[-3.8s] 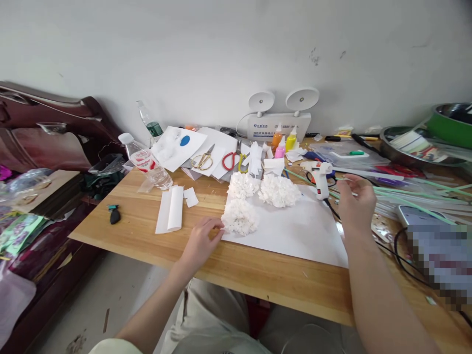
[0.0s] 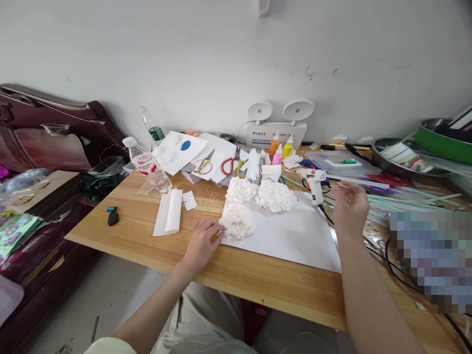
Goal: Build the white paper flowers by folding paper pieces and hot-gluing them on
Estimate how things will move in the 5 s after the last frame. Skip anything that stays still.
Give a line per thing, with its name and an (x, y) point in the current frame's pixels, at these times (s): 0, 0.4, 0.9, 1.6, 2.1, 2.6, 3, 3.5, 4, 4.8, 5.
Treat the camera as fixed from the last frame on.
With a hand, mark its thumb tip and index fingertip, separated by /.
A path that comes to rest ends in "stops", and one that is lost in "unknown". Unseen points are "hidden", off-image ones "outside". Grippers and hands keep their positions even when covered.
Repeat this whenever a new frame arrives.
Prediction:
small white paper piece: hidden hidden hidden (254, 158) (256, 155) (280, 198) (278, 205) (277, 199) (265, 207) stops
thin wooden toothpick: (340, 185) (340, 186) (336, 185) (337, 186) (331, 184) (314, 188) (300, 191) (281, 196) (270, 204) (268, 206) (266, 205)
left hand: (221, 232)/(226, 231) (222, 233)/(227, 233) (233, 188)/(234, 190) (251, 177)/(252, 173) (255, 160)/(255, 162) (285, 184)/(276, 196) (282, 200)/(277, 209) (277, 198)/(275, 204) (267, 205)/(269, 209) stops
right hand: (335, 188)/(340, 181) (334, 187)/(339, 182) (335, 187)/(332, 187) (334, 186)/(328, 188) (332, 186)/(326, 188) (292, 199)/(285, 197) (280, 203)/(283, 208) (283, 199)/(282, 199) (275, 206)/(274, 206) (273, 207)/(274, 211) (271, 209)/(271, 212)

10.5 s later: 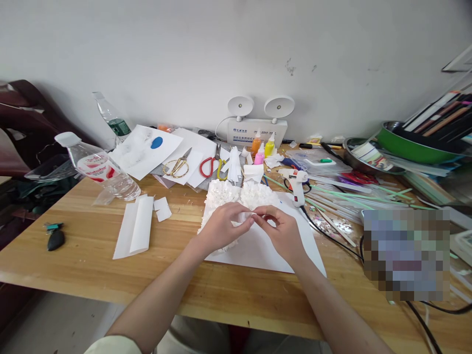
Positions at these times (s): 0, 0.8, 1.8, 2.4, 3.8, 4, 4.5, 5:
left hand: (253, 219)/(255, 218) (249, 214)/(252, 215) (251, 217)/(259, 214) (247, 214)/(255, 205) (249, 214)/(253, 216) (251, 214)/(255, 216) (248, 211)/(253, 212) (251, 212)/(252, 216)

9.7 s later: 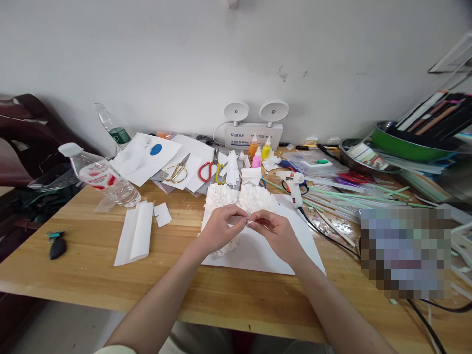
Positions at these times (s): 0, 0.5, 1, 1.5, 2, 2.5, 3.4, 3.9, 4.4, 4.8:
left hand: (246, 219)/(251, 222) (245, 219)/(253, 221) (245, 219)/(255, 221) (248, 217)/(251, 211) (249, 214)/(248, 215) (248, 215)/(252, 215) (250, 216)/(253, 215) (249, 216)/(254, 215) (247, 214)/(249, 214) (248, 213)/(250, 215)
right hand: (251, 223)/(249, 223) (250, 221)/(254, 220) (250, 219)/(253, 217) stops

